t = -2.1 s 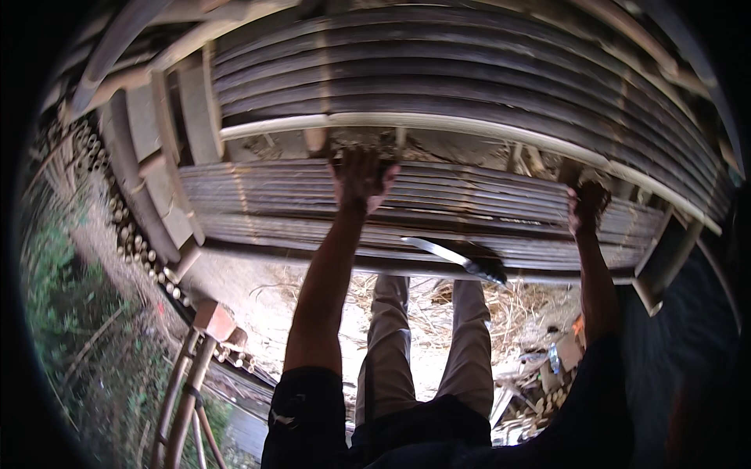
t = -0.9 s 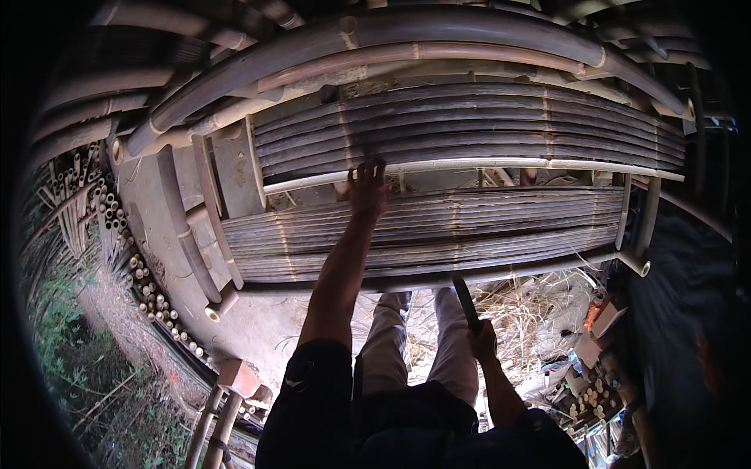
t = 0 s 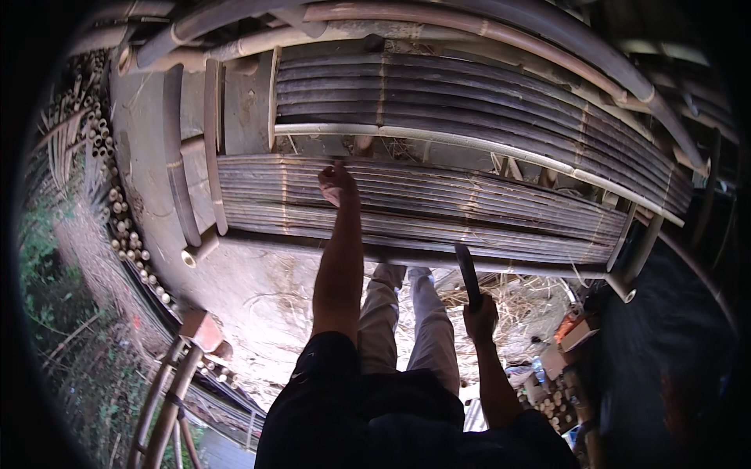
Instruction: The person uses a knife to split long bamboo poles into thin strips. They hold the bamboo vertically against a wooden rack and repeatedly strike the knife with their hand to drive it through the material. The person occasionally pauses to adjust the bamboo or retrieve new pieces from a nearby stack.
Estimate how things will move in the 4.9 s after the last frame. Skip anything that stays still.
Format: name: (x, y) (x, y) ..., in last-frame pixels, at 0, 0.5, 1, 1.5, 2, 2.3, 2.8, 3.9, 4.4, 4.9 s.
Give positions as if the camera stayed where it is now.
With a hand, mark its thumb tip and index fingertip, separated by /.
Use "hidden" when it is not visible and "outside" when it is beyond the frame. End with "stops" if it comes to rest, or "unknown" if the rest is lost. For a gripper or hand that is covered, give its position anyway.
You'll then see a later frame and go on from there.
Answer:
large knife with dark handle: (469, 279) (373, 165) (377, 176) (568, 311) hidden hidden hidden hidden hidden hidden
long bamboo slat: (440, 169) (440, 169) (332, 191) (225, 458) hidden hidden hidden hidden hidden hidden
left hand: (335, 163)/(328, 171) (305, 202)/(313, 204) (289, 183)/(297, 183) (155, 444)/(151, 427) unknown
right hand: (465, 303)/(477, 297) (395, 188)/(405, 167) (400, 207)/(413, 188) (546, 343)/(572, 319) unknown

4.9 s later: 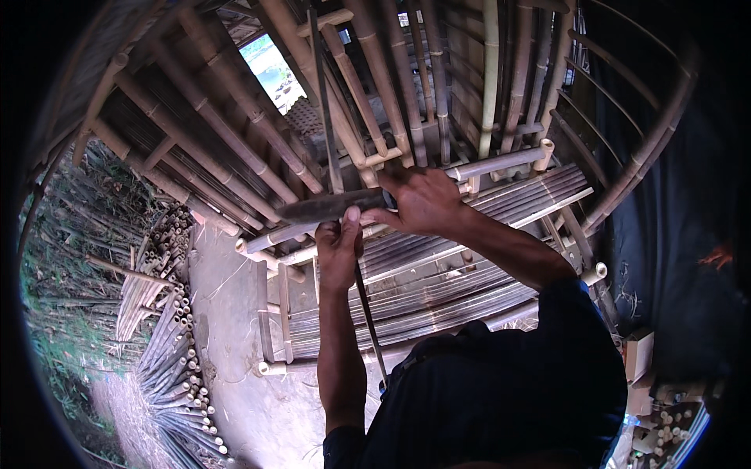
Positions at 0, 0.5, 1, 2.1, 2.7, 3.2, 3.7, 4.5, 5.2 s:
large knife with dark handle: (337, 205) (350, 203) (349, 205) (360, 206) (385, 162) (414, 292) (407, 308) (459, 264) (444, 265)
long bamboo slat: (344, 217) (356, 214) (356, 216) (365, 226) (369, 215) (199, 314) (271, 328) (373, 301) (365, 293)
left hand: (353, 209)/(358, 227) (370, 204)/(374, 206) (364, 208)/(372, 220) (376, 212)/(379, 219) (372, 206)/(383, 227) (113, 257)/(135, 266) (122, 300)/(132, 305) (340, 299)/(342, 301) (338, 295)/(331, 298)
right hand: (370, 216)/(385, 175) (384, 209)/(397, 171) (382, 215)/(396, 181) (391, 222)/(409, 188) (407, 186)/(420, 181) (420, 322)/(423, 320) (412, 333)/(411, 323) (466, 272)/(469, 267) (451, 272)/(453, 268)

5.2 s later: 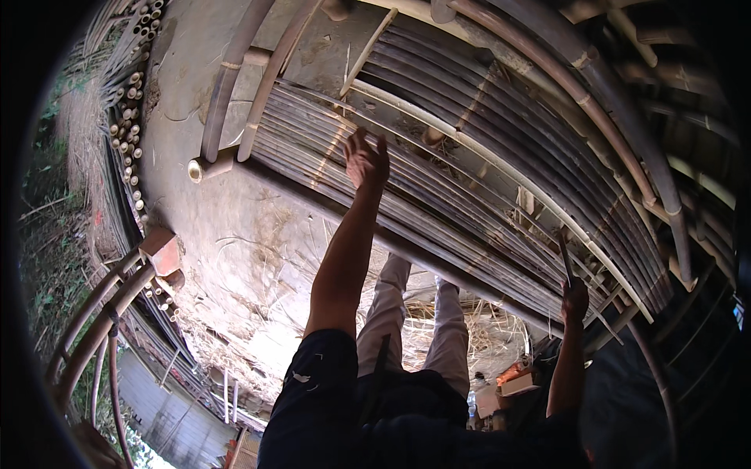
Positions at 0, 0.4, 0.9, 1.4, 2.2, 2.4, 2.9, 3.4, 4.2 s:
large knife with dark handle: (567, 260) (540, 239) (535, 245) (600, 258) (620, 274) (617, 277) (607, 286) (590, 275) hidden
long bamboo slat: (444, 182) (459, 166) (480, 169) (576, 222) (603, 256) (605, 260) (600, 255) (584, 240) (535, 200)
left hand: (387, 139)/(368, 128) (425, 149)/(420, 124) (435, 146)/(426, 124) (544, 203)/(551, 185) (569, 230)/(573, 225) (575, 242)/(571, 234) (572, 228)/(577, 209) (553, 202)/(539, 189) (532, 198)/(526, 191)
right hand: (563, 283)/(570, 285) (535, 257)/(547, 249) (525, 262)/(533, 259) (591, 265)/(594, 270) (617, 273)/(609, 274) (615, 274)/(608, 275) (610, 277)/(600, 279) (601, 266)/(593, 269) (441, 379)/(437, 385)

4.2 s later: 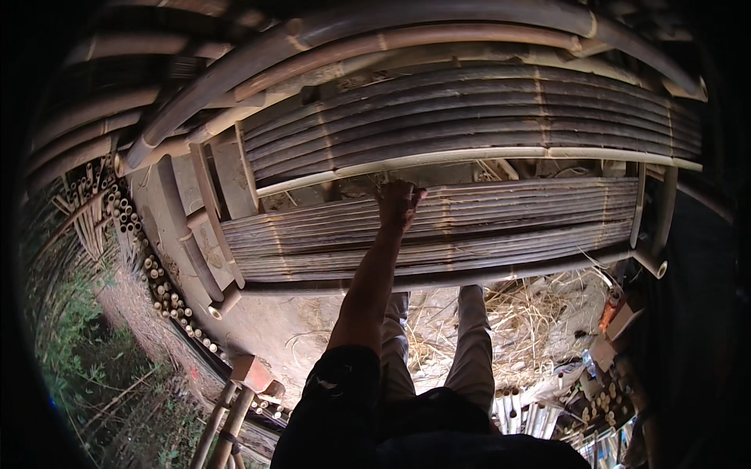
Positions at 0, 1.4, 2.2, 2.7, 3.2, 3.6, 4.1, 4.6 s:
large knife with dark handle: hidden (543, 393) outside outside outside outside outside outside
long bamboo slat: (432, 190) (601, 261) hidden hidden hidden outside outside outside
left hand: (424, 193)/(416, 189) (430, 350)/(412, 323) unknown
right hand: (480, 390)/(482, 396) (515, 405)/(513, 405) outside outside outside outside outside outside

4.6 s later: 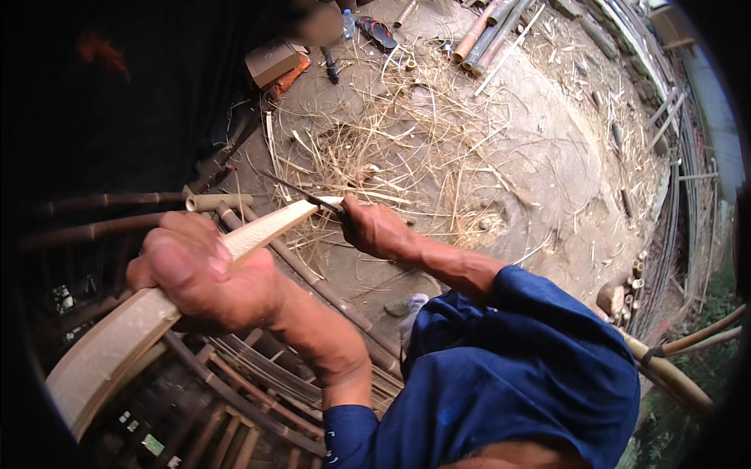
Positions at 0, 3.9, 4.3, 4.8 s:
large knife with dark handle: (307, 195) (490, 227) (569, 301) (580, 320)
long bamboo slat: (211, 258) (346, 432) outside outside
right hand: (345, 230)/(350, 218) (504, 244)/(507, 242) (578, 307)/(581, 305) (587, 333)/(586, 322)

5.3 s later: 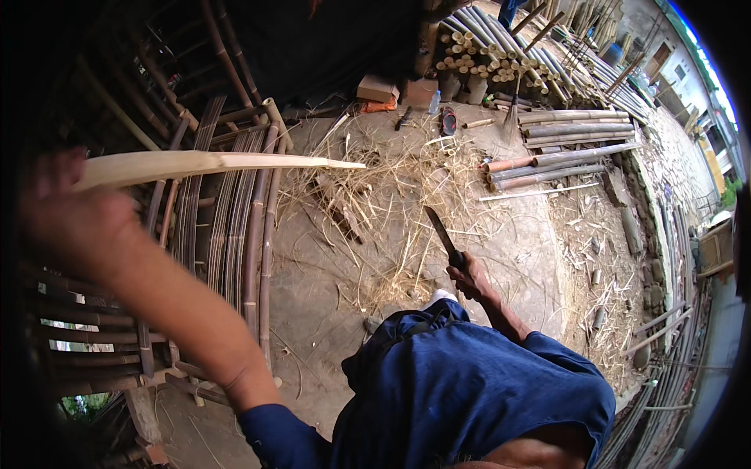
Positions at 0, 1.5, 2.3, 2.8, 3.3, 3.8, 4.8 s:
large knife with dark handle: (445, 239) (525, 44) (460, 109) (515, 126) (604, 64) (603, 71) (606, 65)
long bamboo slat: (199, 162) (594, 40) (605, 69) (586, 79) (593, 87) (593, 93) (623, 79)
right hand: (448, 267)/(453, 265) (538, 80)/(540, 77) (486, 134)/(485, 131) (525, 155)/(518, 143) (607, 122)/(618, 92) (609, 133)/(618, 100) (612, 108)/(612, 94)

